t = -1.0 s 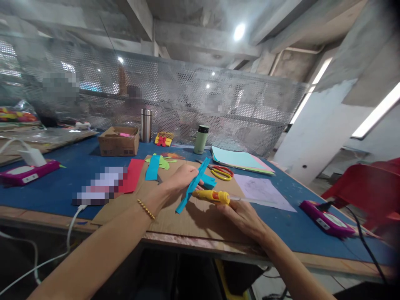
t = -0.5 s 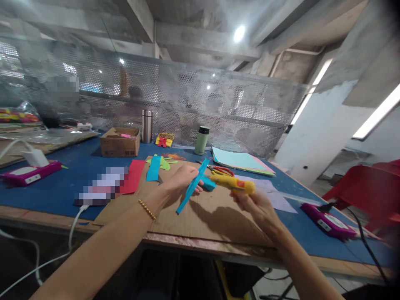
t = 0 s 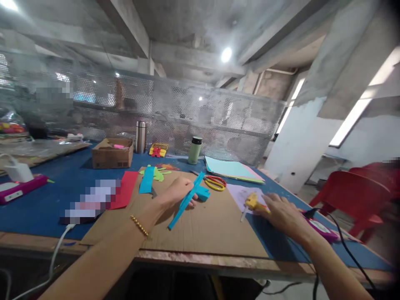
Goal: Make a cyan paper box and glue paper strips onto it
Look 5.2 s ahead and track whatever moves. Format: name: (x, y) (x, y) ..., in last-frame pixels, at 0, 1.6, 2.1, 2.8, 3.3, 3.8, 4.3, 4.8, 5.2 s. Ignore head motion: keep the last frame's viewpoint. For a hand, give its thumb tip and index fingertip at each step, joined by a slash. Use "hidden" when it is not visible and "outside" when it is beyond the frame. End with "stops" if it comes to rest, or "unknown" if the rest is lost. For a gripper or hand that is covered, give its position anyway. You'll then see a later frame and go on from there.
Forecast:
long narrow cyan paper strip: (186, 202) (191, 201) (189, 208) (188, 205) (202, 198) (212, 190) (194, 209) (186, 216) (202, 204)
left hand: (195, 186)/(195, 193) (204, 196)/(203, 194) (200, 201)/(198, 200) (206, 194)/(203, 201) (207, 198)/(202, 203) (205, 201)/(199, 203) (205, 205)/(198, 209) (203, 197)/(197, 201) (203, 180)/(200, 186)

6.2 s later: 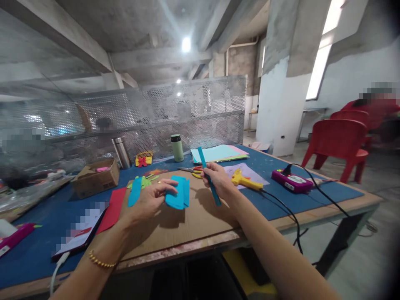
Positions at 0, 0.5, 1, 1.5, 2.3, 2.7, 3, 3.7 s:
long narrow cyan paper strip: (208, 177) (201, 182) (205, 182) (208, 178) (195, 213) (196, 204) (194, 181) (174, 187)
folded cyan paper box: (178, 193) (170, 196) (183, 182) (177, 198) (170, 204) (170, 205) (169, 202) (171, 205)
left hand: (170, 195)/(177, 195) (164, 189)/(171, 192) (185, 189)/(184, 183) (169, 203)/(171, 208) (172, 218)/(178, 217) (175, 218)/(175, 219) (161, 205)/(164, 206) (157, 200)/(157, 195)
right hand: (198, 169)/(203, 170) (186, 179)/(196, 188) (190, 175)/(198, 180) (198, 160)/(198, 175) (200, 211)/(199, 216) (201, 204)/(202, 211) (196, 183)/(204, 192) (169, 193)/(186, 194)

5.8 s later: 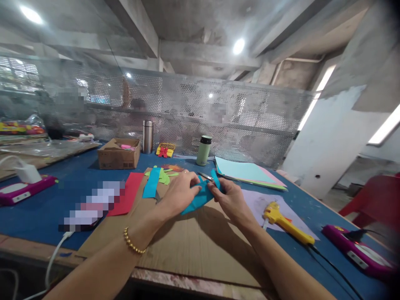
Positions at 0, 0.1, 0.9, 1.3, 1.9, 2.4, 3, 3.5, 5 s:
long narrow cyan paper strip: (216, 179) (215, 181) (245, 212) (241, 216) (264, 234) (248, 234) (267, 238) (259, 244) (274, 237)
folded cyan paper box: (199, 195) (198, 196) (204, 225) (198, 229) (199, 221) (201, 223) (201, 220) (200, 218) (184, 204)
left hand: (198, 187)/(198, 187) (198, 186)/(198, 187) (207, 211)/(212, 203) (206, 220)/(209, 216) (206, 214)/(208, 214) (206, 215)/(211, 216) (204, 213)/(208, 214) (203, 212)/(210, 213) (213, 232)/(224, 221)
right hand: (209, 182)/(210, 191) (208, 183)/(210, 190) (250, 211)/(256, 224) (247, 220)/(245, 223) (248, 226)/(243, 227) (262, 236)/(253, 236) (255, 234)/(247, 232) (244, 232)/(243, 234) (223, 227)/(222, 231)

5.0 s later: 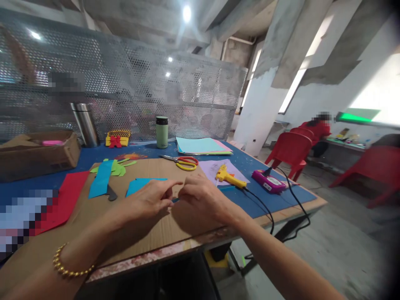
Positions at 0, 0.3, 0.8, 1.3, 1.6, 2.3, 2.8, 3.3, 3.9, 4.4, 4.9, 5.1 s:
yellow hot glue gun: (229, 178) (229, 178) (229, 178) (229, 178) (223, 174) (225, 173) (211, 195) (206, 194) (210, 191) (224, 175) (218, 183) (218, 183)
long narrow cyan paper strip: (219, 188) (210, 208) (207, 207) (154, 235) (154, 224) (156, 219) (155, 218) (153, 219) (153, 219) (155, 219) (156, 220) (157, 225)
left hand: (173, 202)/(183, 189) (176, 202)/(178, 205) (189, 204)/(186, 213) (192, 201)/(189, 201) (188, 193)/(187, 193) (177, 188)/(184, 192) (179, 189)/(181, 195) (178, 191)/(178, 198) (179, 190)/(179, 198) (183, 187)/(183, 192) (187, 189)/(190, 198) (189, 192)/(191, 201)
right hand: (180, 195)/(179, 199) (217, 172)/(214, 176) (234, 199)/(225, 201) (192, 188)/(188, 186) (226, 178)/(232, 177) (228, 178)/(225, 178) (220, 207)/(211, 205) (216, 205)/(211, 207) (218, 200)/(216, 206) (227, 177)/(229, 180) (189, 183)/(187, 185) (180, 183)/(189, 189)

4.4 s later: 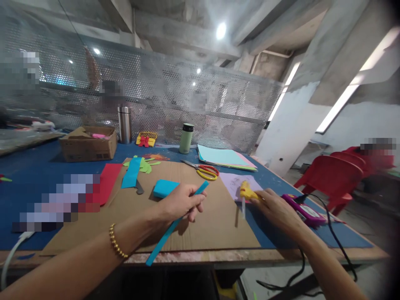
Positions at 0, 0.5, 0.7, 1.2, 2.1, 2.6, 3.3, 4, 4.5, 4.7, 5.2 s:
yellow hot glue gun: (249, 193) (253, 201) (253, 201) (253, 201) (253, 201) (253, 201) (253, 201) (248, 194) (228, 202) (217, 207) (204, 207)
long narrow cyan paper strip: (176, 223) (180, 224) (181, 229) (182, 234) (212, 243) (242, 237) (197, 214) (215, 220) stops
folded cyan paper box: (167, 189) (167, 189) (167, 189) (167, 189) (167, 189) (181, 194) (180, 192) (179, 189) stops
left hand: (206, 197)/(205, 202) (212, 200)/(214, 210) (214, 204)/(214, 213) (212, 198)/(210, 208) (208, 200)/(203, 211) (188, 181)/(185, 180) (177, 199)/(181, 191) (176, 199)/(178, 190) (175, 195)/(177, 188) stops
right hand: (251, 196)/(252, 199) (215, 194)/(212, 196) (207, 192)/(213, 201) (207, 189)/(210, 200) (204, 198)/(205, 204) (215, 211)/(211, 216) (206, 219)/(201, 217) (252, 196)/(254, 200) (240, 204)/(233, 217) (231, 210)/(226, 226) (217, 212)/(213, 220)

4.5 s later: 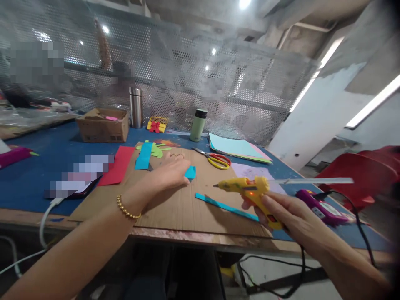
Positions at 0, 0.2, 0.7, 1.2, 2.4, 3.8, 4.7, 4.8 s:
yellow hot glue gun: (252, 191) (240, 195) (226, 193) (227, 193) (229, 194) (264, 175) (282, 193) (282, 193)
long narrow cyan paper strip: (227, 208) (227, 208) (227, 208) (227, 208) (227, 208) (227, 208) (217, 196) (216, 194)
right hand: (260, 195)/(248, 207) (249, 199)/(240, 214) (234, 200)/(227, 208) (234, 198)/(232, 213) (234, 201)/(237, 216) (271, 179)/(253, 187) (228, 196)/(231, 199) (224, 198)/(226, 199)

